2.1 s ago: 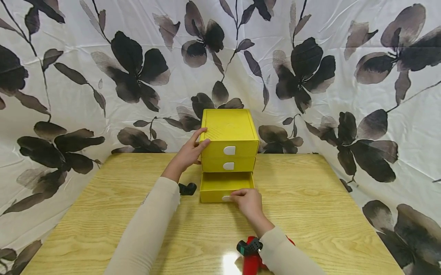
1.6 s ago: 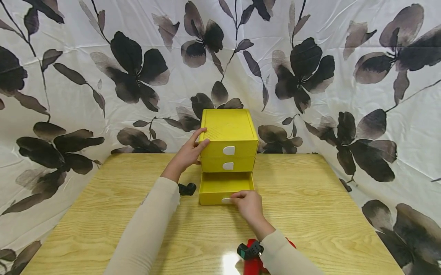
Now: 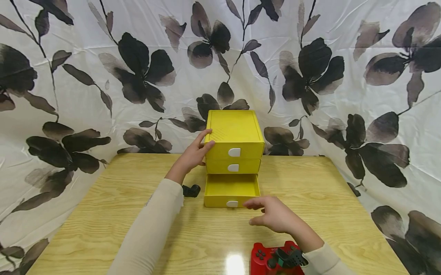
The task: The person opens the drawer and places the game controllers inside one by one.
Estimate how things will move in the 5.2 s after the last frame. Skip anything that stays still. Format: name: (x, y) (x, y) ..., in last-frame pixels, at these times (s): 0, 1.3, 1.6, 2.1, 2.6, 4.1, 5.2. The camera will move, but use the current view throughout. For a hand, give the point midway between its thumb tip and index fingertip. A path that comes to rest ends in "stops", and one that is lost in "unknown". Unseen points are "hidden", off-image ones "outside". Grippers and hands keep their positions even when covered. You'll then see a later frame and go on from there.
red game controller: (275, 260) (275, 260) (274, 260) (274, 260) (274, 257) (255, 204) (243, 182)
right hand: (238, 212) (258, 248) (258, 256) (259, 258) (263, 256) (245, 200) (235, 177)

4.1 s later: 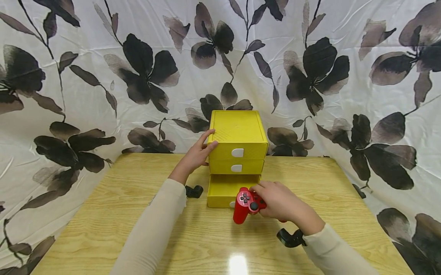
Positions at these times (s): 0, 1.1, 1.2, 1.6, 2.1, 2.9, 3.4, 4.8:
red game controller: (258, 204) (244, 181) (243, 179) (239, 176) (237, 179) (236, 184) (236, 185) (234, 188)
right hand: (248, 201) (238, 177) (236, 176) (233, 174) (230, 176) (229, 182) (227, 183) (226, 187)

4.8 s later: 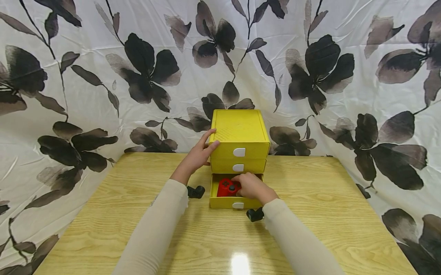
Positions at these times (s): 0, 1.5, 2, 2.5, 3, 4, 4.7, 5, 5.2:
right hand: (227, 187) (228, 185) (233, 193) (236, 197) (235, 200) (234, 199) (233, 197) (234, 195) (234, 193)

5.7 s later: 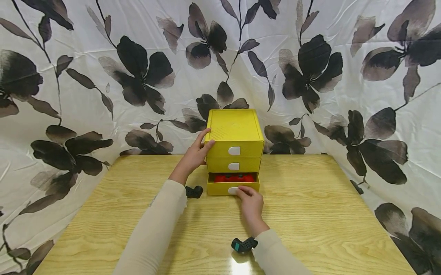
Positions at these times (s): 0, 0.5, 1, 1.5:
right hand: (230, 186) (230, 181) (231, 178) (231, 176)

